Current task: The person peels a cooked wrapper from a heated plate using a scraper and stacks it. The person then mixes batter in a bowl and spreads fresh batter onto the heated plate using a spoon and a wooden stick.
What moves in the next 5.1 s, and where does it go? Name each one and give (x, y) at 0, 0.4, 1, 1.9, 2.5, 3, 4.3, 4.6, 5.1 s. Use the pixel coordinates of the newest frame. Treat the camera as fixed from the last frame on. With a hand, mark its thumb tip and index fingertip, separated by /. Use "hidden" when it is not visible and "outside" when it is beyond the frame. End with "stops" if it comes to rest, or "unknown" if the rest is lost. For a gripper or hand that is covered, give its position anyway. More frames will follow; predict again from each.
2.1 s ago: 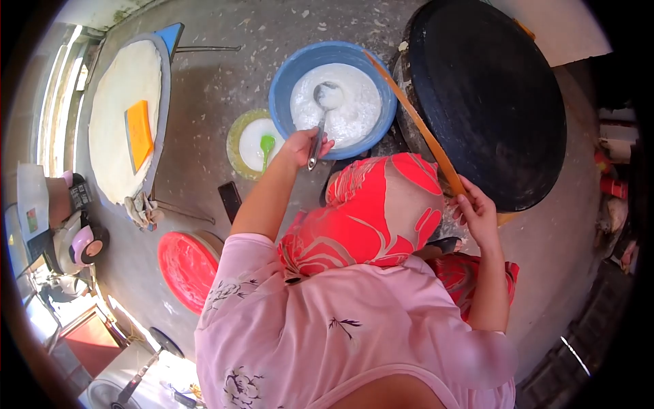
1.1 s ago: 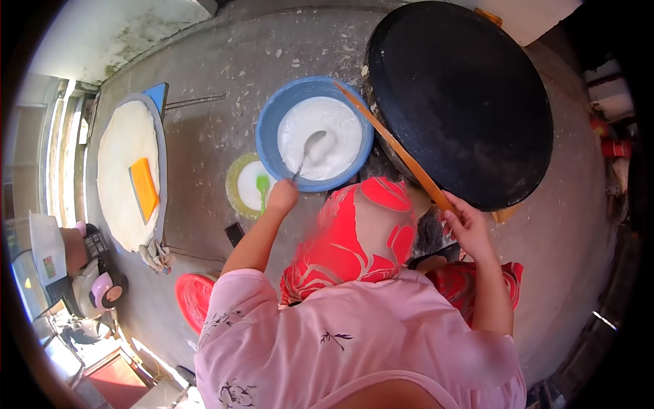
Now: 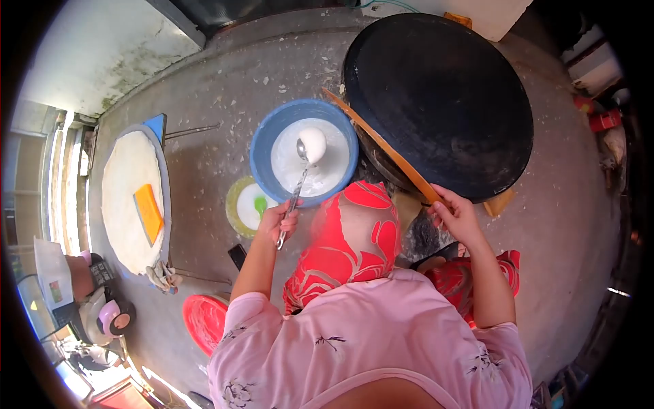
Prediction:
metal ladle: (302, 180) (268, 184) (253, 162) (360, 74) (358, 78) (362, 54) (323, 56) (307, 131) (304, 151)
flat wooden spreading stick: (386, 147) (388, 136) (405, 150) (442, 111) (419, 92) (428, 95) (399, 87) (418, 72) (428, 47)
left hand: (288, 201)/(300, 202) (255, 219)/(268, 219) (237, 207)/(255, 203) (355, 98)/(365, 96) (366, 121)/(363, 110) (362, 77)/(367, 76) (303, 102)/(328, 82) (296, 161)/(311, 147) (297, 173)/(308, 161)
right hand: (436, 206)/(432, 186) (441, 202)/(438, 189) (445, 219)/(446, 207) (471, 184)/(478, 161) (454, 158)/(453, 134) (470, 172)/(468, 146) (434, 134)/(428, 113) (443, 116)/(439, 98) (452, 95)/(450, 77)

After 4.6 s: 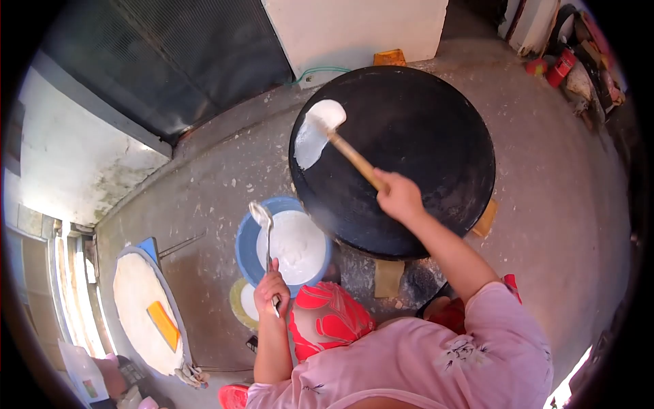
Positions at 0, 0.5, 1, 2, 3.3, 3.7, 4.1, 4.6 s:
metal ladle: (269, 245) (275, 258) (275, 256) (272, 255) (263, 257) (245, 252) (260, 253) (256, 256)
flat wooden spreading stick: (349, 153) (354, 120) (348, 132) (368, 135) (451, 111) (477, 121) (453, 122) (460, 125)
left hand: (268, 272)/(275, 259) (274, 277)/(280, 266) (273, 275)/(279, 266) (273, 273)/(279, 263) (264, 275)/(271, 265) (246, 275)/(255, 261) (259, 280)/(269, 265) (256, 277)/(265, 265)
right hand: (386, 187)/(378, 171) (391, 158)/(384, 141) (383, 168)/(378, 147) (401, 180)/(400, 154) (460, 163)/(466, 146) (488, 155)/(487, 142) (467, 146)/(460, 139) (476, 162)/(474, 152)

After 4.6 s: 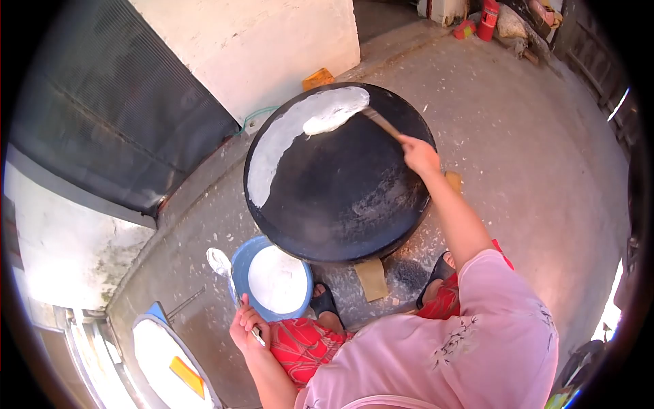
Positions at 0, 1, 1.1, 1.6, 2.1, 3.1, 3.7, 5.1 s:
metal ladle: (233, 289) (228, 291) (229, 293) (228, 295) (227, 300) (221, 305) (223, 307) (235, 298)
flat wooden spreading stick: (379, 120) (329, 166) (331, 167) (315, 202) (339, 189) (290, 249) (291, 257) (355, 263)
left hand: (239, 307)/(242, 295) (233, 311)/(238, 300) (235, 312)/(240, 301) (233, 312)/(239, 302) (231, 315)/(237, 304) (226, 318)/(231, 310) (227, 316)/(232, 308) (236, 306)/(243, 299)
right hand: (407, 146)/(403, 138) (365, 179)/(360, 174) (358, 182)/(354, 175) (352, 211)/(346, 204) (371, 218)/(367, 209) (312, 294)/(309, 266) (310, 293)/(305, 268) (382, 294)/(378, 274)

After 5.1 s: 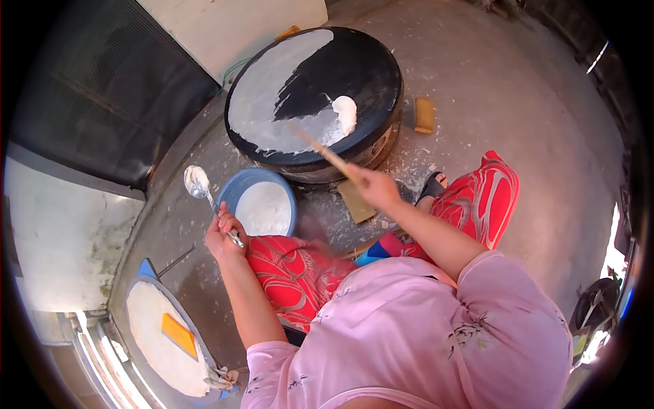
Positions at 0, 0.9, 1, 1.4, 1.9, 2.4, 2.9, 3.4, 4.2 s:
metal ladle: (213, 203) (218, 191) (220, 190) (222, 184) (223, 175) (226, 170) (227, 170) (222, 180) (216, 192)
flat wooden spreading stick: (329, 155) (380, 129) (391, 89) (400, 82) (383, 51) (358, 38) (350, 27) (356, 52) (331, 63)
left hand: (214, 214)/(221, 203) (219, 206)/(227, 193) (220, 204)/(228, 192) (222, 199)/(230, 187) (226, 192)/(232, 180) (228, 189)/(234, 176) (226, 189)/(234, 174) (225, 198)/(230, 185) (218, 209)/(225, 195)
right hand: (362, 187)/(354, 166) (417, 148)/(401, 131) (421, 116)/(408, 98) (431, 103)/(417, 91) (408, 62)/(396, 54) (386, 47)/(371, 40) (371, 41)/(363, 35) (372, 59)/(367, 59) (348, 79)/(343, 77)

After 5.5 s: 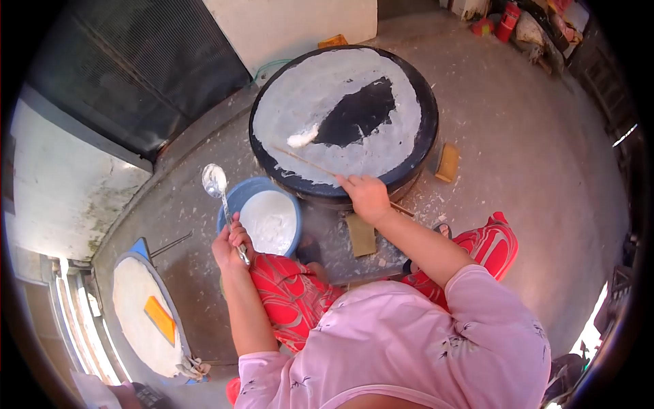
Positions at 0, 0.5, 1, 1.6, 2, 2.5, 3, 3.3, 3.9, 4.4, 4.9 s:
flat wooden spreading stick: (332, 174) (358, 132) (392, 108) (421, 106) (410, 113) (371, 133) (359, 158) (352, 176) (396, 133) (417, 136) (432, 129)
right hand: (355, 188)/(344, 175) (390, 163)/(380, 148) (412, 138)/(408, 126) (428, 127)/(428, 121) (427, 129)/(423, 125) (398, 152)/(394, 148) (392, 167)/(385, 161) (377, 199)/(363, 182) (415, 172)/(408, 155) (428, 175)/(431, 159) (443, 152)/(438, 146)

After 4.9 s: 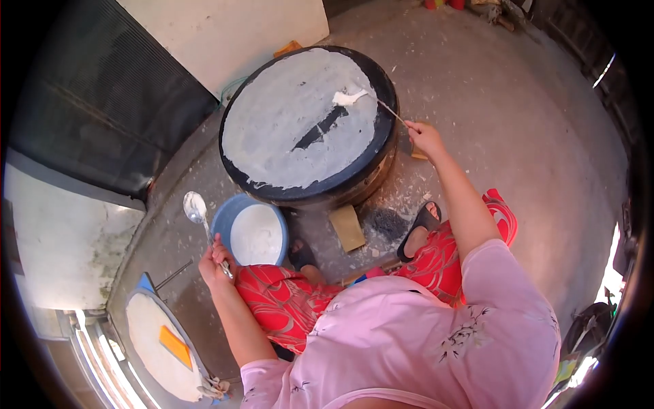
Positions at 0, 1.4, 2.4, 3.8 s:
metal ladle: (207, 232) (240, 222) (261, 200) (242, 253)
flat wooden spreading stick: (389, 109) (327, 170) (342, 149) (246, 225)
left hand: (210, 245)/(217, 236) (249, 263)/(249, 248) (259, 225)/(272, 208) (254, 274)/(261, 269)
right hand: (405, 130)/(400, 125) (358, 187)/(351, 179) (358, 176)/(357, 165) (280, 236)/(273, 224)

